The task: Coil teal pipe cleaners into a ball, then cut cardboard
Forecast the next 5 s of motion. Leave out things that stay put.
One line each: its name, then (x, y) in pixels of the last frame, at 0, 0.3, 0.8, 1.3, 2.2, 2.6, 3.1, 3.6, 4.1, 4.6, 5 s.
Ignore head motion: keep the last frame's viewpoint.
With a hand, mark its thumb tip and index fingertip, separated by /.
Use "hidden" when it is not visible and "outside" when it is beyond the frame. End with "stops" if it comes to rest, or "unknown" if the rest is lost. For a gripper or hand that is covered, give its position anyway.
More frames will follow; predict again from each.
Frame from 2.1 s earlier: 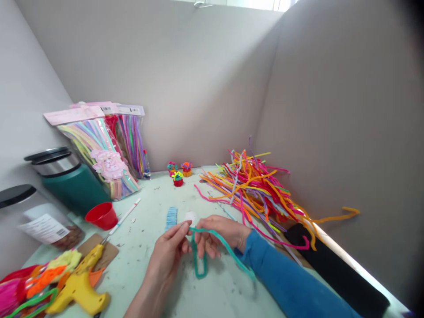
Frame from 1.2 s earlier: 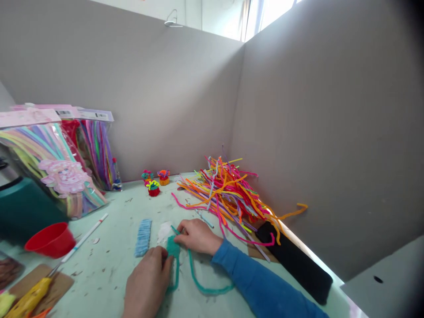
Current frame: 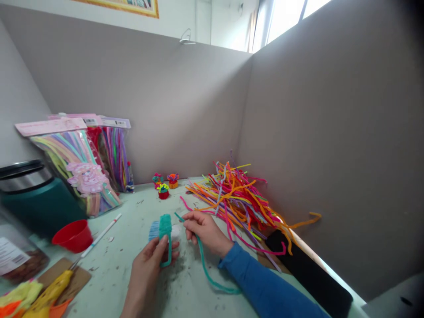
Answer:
teal woven pipe cleaner loop: (166, 237) (163, 233) (158, 233) (160, 234) (162, 235) (161, 235) (140, 233) (148, 231) (157, 231) (162, 233) (159, 232)
long teal pipe cleaner: (206, 272) (207, 256) (177, 234) (178, 234) (180, 233) (180, 233) (170, 224) (177, 219) (175, 218) (119, 247) (116, 248)
left hand: (171, 236)/(170, 237) (166, 234)/(165, 234) (163, 234)/(163, 234) (161, 234)/(164, 232) (164, 236)/(165, 232) (162, 235)/(162, 235) (138, 234)/(139, 229) (148, 231)/(147, 230) (156, 233)/(155, 232) (161, 236)/(162, 233) (158, 234)/(158, 232)
right hand: (185, 223)/(182, 221) (173, 224)/(171, 222) (166, 235)/(168, 240) (166, 235)/(168, 241) (170, 234)/(173, 237) (168, 234)/(172, 238) (177, 227)/(174, 233) (170, 229)/(172, 238) (172, 223)/(176, 231) (167, 228)/(167, 237) (164, 236)/(159, 237)

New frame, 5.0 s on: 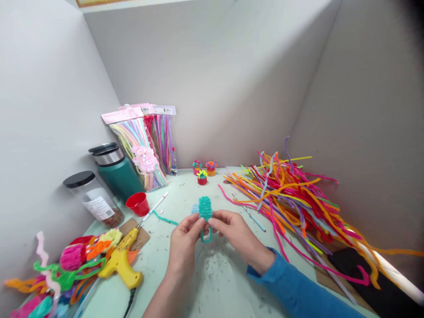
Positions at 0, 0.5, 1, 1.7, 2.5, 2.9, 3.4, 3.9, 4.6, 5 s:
teal woven pipe cleaner loop: (205, 216) (207, 217) (208, 217) (212, 216) (216, 215) (213, 217) (212, 219) (214, 219) (217, 216) (214, 220)
long teal pipe cleaner: (170, 222) (178, 214) (174, 219) (174, 222) (174, 216) (153, 237) (149, 242) (149, 251) (228, 273) (271, 269)
left hand: (204, 218)/(202, 216) (206, 219)/(203, 216) (206, 219)/(203, 221) (203, 217)/(205, 220) (205, 218)/(206, 214) (209, 219)/(211, 222) (210, 220)/(210, 221) (210, 221)/(212, 224) (212, 223)/(215, 221) (211, 221)/(212, 225)
right hand: (210, 221)/(204, 221) (212, 220)/(209, 227) (212, 221)/(212, 229) (214, 217)/(220, 224) (218, 217)/(221, 222) (215, 219)/(221, 225) (212, 221)/(213, 224) (212, 219)/(214, 226) (215, 219)/(218, 223) (211, 220)/(212, 225)

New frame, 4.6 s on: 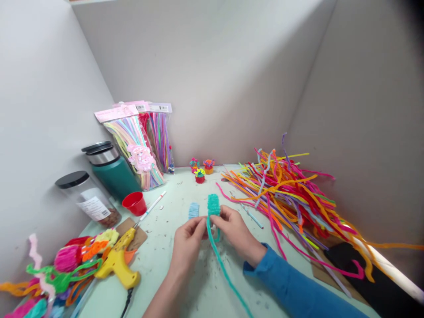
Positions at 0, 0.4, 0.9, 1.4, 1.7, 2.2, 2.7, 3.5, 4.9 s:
teal woven pipe cleaner loop: (214, 215) (210, 219) (209, 219) (200, 216) (203, 218) (203, 219) (201, 219) (200, 218) (206, 215)
long teal pipe cleaner: (225, 271) (267, 266) (264, 266) (241, 205) (238, 202) (236, 197) (233, 194) (207, 197) (168, 219)
left hand: (209, 221)/(212, 220) (208, 220)/(209, 224) (206, 220)/(207, 224) (200, 217)/(200, 221) (203, 217)/(206, 223) (207, 219)/(207, 226) (208, 220)/(207, 225) (208, 220)/(207, 230) (209, 218)/(209, 223)
right hand: (212, 218)/(215, 222) (207, 219)/(209, 223) (207, 220)/(207, 228) (209, 216)/(207, 216) (212, 212)/(212, 223) (210, 214)/(210, 221) (210, 213)/(215, 224) (210, 215)/(210, 219) (212, 216)/(213, 222)

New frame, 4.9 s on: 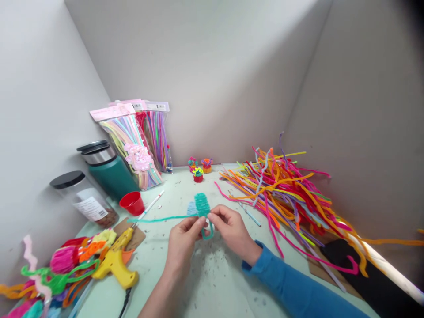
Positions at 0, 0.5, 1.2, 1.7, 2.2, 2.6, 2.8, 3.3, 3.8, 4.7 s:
long teal pipe cleaner: (166, 218) (161, 220) (158, 223) (162, 219) (165, 217) (197, 185) (190, 238) (243, 211) (234, 196) (225, 193)

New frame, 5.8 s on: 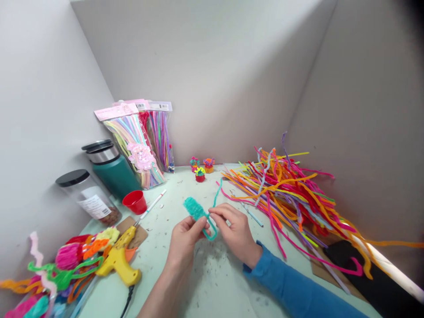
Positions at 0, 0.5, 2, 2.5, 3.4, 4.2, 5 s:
teal woven pipe cleaner loop: (200, 216) (201, 216) (207, 210) (206, 212) (211, 213) (204, 219) (203, 215)
long teal pipe cleaner: (216, 196) hidden (175, 224) (178, 219) (204, 236) (238, 214) (229, 208)
left hand: (207, 216)/(206, 224) (208, 219)/(208, 223) (208, 216)/(208, 221) (207, 218)/(209, 227) (210, 227)/(216, 230) (206, 221)/(205, 224) (207, 217)/(205, 223)
right hand: (215, 214)/(209, 214) (213, 214)/(209, 218) (211, 213)/(212, 220) (209, 213)/(211, 223) (212, 219)/(220, 225) (209, 224)/(212, 226) (211, 212)/(212, 222)

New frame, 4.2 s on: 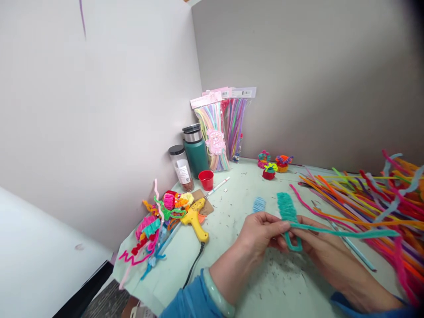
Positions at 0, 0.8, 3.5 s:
teal woven pipe cleaner loop: (290, 219) (279, 214) (282, 236)
long teal pipe cleaner: (348, 234) (328, 221) (296, 233)
bunch of pink, teal and red pipe cleaner pieces: (148, 231) (148, 231) (110, 237)
left hand: (294, 223)/(284, 225) (289, 219)/(281, 223) (111, 235)/(109, 227)
right hand: (290, 227)/(293, 231) (298, 216)/(294, 227) (283, 229)/(284, 228)

